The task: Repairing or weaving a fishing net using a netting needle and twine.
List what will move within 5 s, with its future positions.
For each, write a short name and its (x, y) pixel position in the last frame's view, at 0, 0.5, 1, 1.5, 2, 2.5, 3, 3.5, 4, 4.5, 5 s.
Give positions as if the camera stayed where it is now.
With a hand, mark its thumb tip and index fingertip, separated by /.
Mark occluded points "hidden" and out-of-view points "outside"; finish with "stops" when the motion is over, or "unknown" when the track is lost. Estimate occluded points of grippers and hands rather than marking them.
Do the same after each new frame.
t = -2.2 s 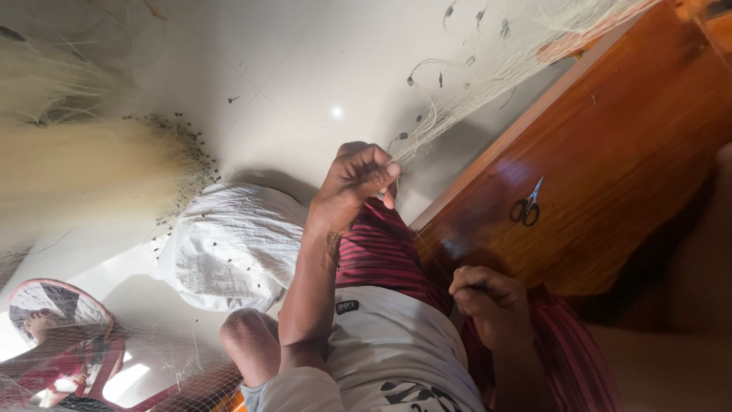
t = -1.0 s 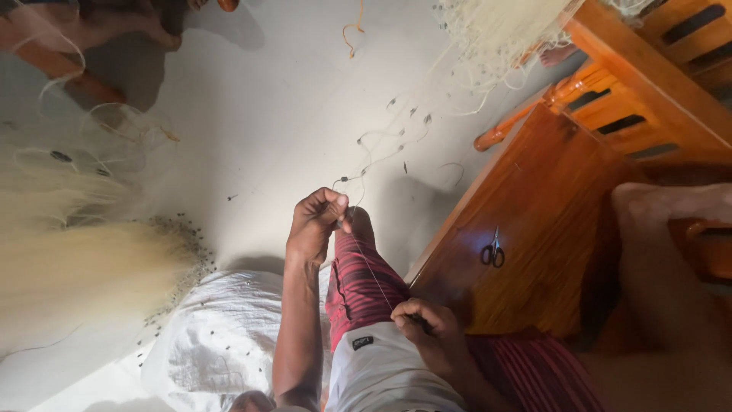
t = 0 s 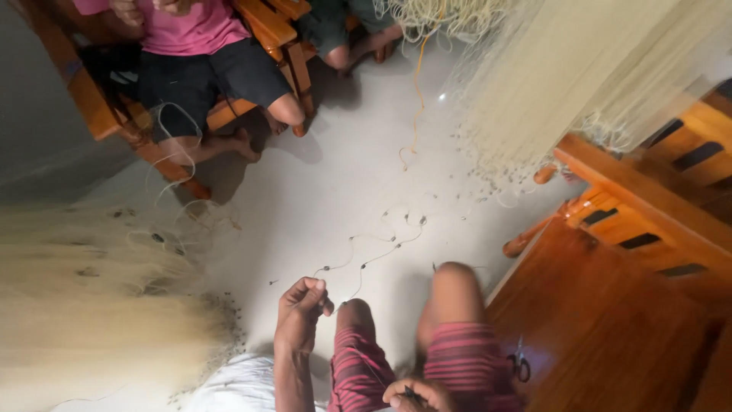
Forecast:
gray netting needle: (409, 394) (420, 345) (464, 335) (507, 355) (389, 335) (358, 327) (359, 326) (360, 325) (374, 326) (374, 329) (356, 326)
fishing net with weighted line: (372, 246) (371, 239) (381, 247) (382, 253) (373, 257) (375, 263) (376, 260) (378, 258) (396, 261) stops
left hand: (321, 284)/(322, 293) (313, 272)/(316, 277) (336, 294)/(330, 288) (346, 295)/(337, 285) (339, 300)/(331, 290) (342, 312)/(335, 297) (344, 313)/(339, 298) (346, 315)/(340, 300) (353, 317)/(349, 302) (359, 318)/(354, 303) (362, 312)/(356, 296)
right hand: (396, 403)/(390, 401) (412, 348)/(403, 345) (449, 319)/(436, 319) (514, 341)/(505, 333) (387, 338)/(375, 326) (362, 320)/(355, 318) (365, 319)/(358, 320) (366, 321)/(359, 320) (379, 323)/(376, 323) (379, 326)/(379, 324) (355, 332)/(352, 324)

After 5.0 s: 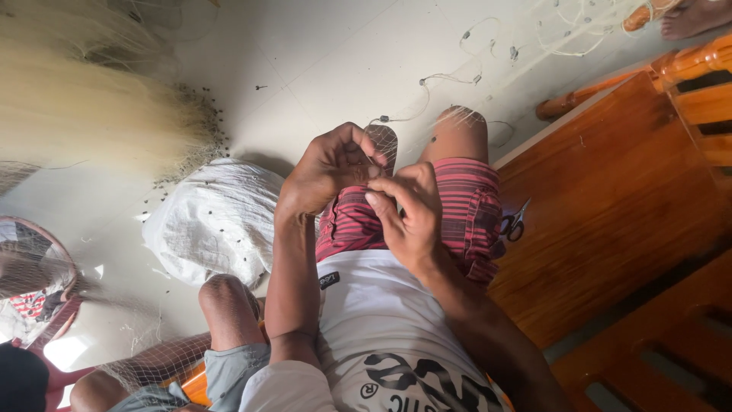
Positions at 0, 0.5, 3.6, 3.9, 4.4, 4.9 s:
gray netting needle: (373, 185) (638, 210) hidden hidden (393, 145) (390, 159)
fishing net with weighted line: (440, 114) (421, 114) (400, 113) (400, 114) (400, 113) (411, 112)
left hand: (378, 172)/(374, 151) (357, 160)/(352, 140) (339, 157)/(332, 142) (338, 155)/(331, 142) (344, 153)/(337, 142) (364, 162)/(359, 150)
right hand: (371, 192)/(369, 182) (649, 226)/(654, 204) (442, 356)/(480, 364) (441, 352)/(445, 361) (396, 146)/(383, 141) (401, 147)/(394, 158)

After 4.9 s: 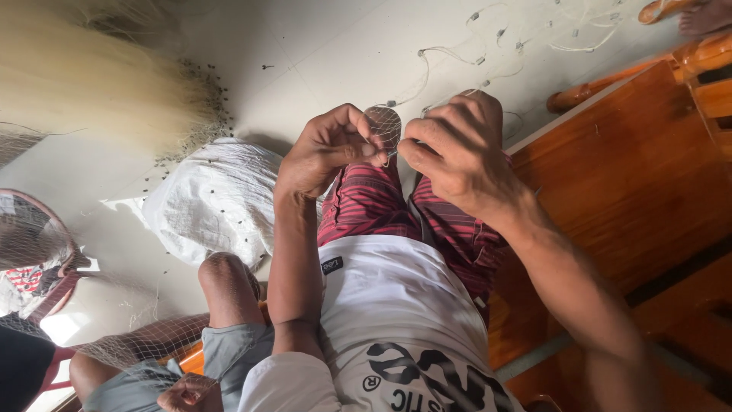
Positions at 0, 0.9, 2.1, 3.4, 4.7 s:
gray netting needle: (400, 145) hidden (447, 212) (445, 216) (359, 224)
fishing net with weighted line: (423, 97) (432, 94) (426, 93) (430, 108) (433, 117)
left hand: (372, 147)/(367, 135) (368, 140)/(363, 128) (365, 126)/(360, 123) (365, 152)/(366, 142) (355, 181)/(357, 168)
right hand: (412, 133)/(405, 145) (288, 304)/(271, 299) (440, 241)/(426, 217) (431, 217)/(426, 202) (361, 220)/(351, 219)

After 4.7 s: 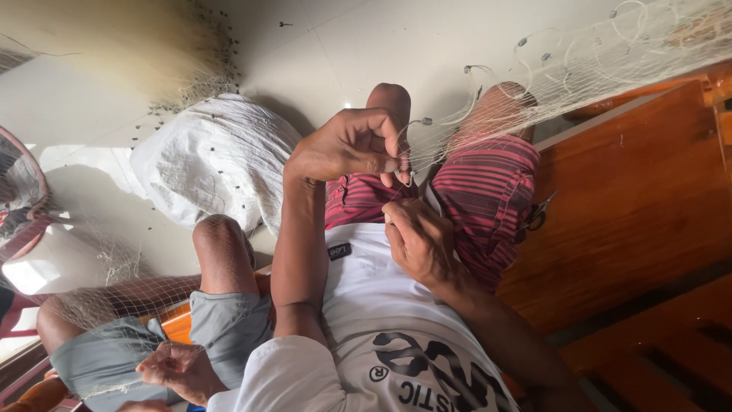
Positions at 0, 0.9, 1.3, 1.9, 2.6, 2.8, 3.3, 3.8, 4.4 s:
gray netting needle: (389, 213) (382, 213) (380, 212) (368, 218) (363, 210) (363, 208) (363, 237) (402, 191) (425, 147)
fishing net with weighted line: (492, 114) (492, 119) (488, 116) (483, 124) (477, 115) (477, 113) (477, 108) (480, 101) (470, 94)
left hand: (393, 167)/(398, 154) (401, 172)/(403, 156) (395, 166)/(393, 152) (389, 173)/(387, 160) (385, 165)/(385, 149) (385, 165)/(383, 150) (383, 175)/(381, 145) (394, 139)/(389, 122) (393, 129)/(391, 119)
right hand: (391, 209)/(381, 207) (386, 209)/(375, 206) (384, 209)/(374, 204) (371, 213)/(361, 210) (366, 206)/(357, 202) (365, 201)/(358, 200) (359, 238)/(349, 234) (396, 197)/(396, 169) (431, 147)/(418, 133)

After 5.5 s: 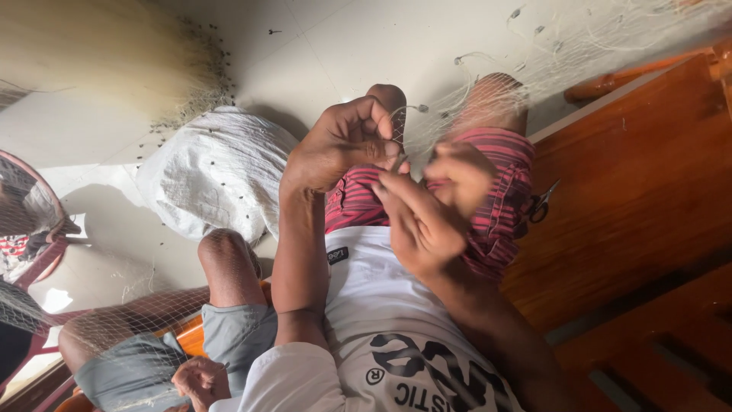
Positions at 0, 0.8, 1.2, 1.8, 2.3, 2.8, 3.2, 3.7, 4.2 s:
gray netting needle: (396, 169) (404, 151) (413, 157) (406, 156) (404, 157) (406, 180) (479, 224) (433, 282) (464, 274)
left hand: (392, 149)/(389, 135) (387, 141)/(382, 127) (387, 137)/(380, 129) (388, 144)/(382, 133) (392, 143)/(387, 130) (397, 144)/(389, 132) (383, 155)/(374, 138) (381, 131)/(374, 125) (402, 142)/(405, 138)
right hand: (387, 176)/(384, 170) (416, 151)/(405, 143) (423, 155)/(417, 148) (418, 154)/(414, 150) (413, 158)/(413, 153) (398, 205)/(392, 195) (471, 234)/(463, 220) (422, 283)/(412, 278) (452, 270)/(428, 268)

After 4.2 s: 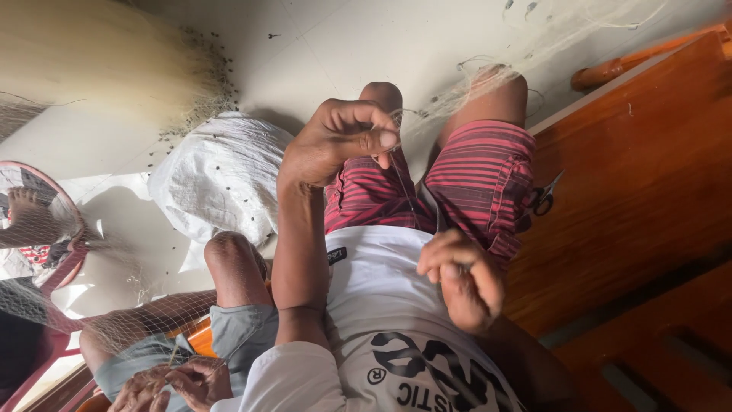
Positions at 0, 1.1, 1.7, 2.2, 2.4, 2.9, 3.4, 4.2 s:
gray netting needle: (457, 270) (401, 239) (382, 248) (424, 221) (505, 193) (418, 150) (382, 148) (379, 153)
fishing net with weighted line: (463, 92) (459, 82) (457, 81) (440, 77) (436, 75) (437, 85) (436, 88) (444, 93)
left hand: (392, 140)/(395, 135) (385, 125)/(385, 138) (382, 126)/(381, 140) (362, 118)/(364, 122) (364, 121)/(369, 121) (360, 131)/(363, 130) (362, 136)/(365, 133) (370, 141)/(372, 139)
right hand: (445, 266)/(421, 265) (380, 233)/(371, 231) (374, 237)/(367, 243) (416, 218)/(407, 216) (489, 189)/(477, 179) (414, 146)/(391, 143) (387, 146)/(375, 144) (392, 153)/(379, 153)

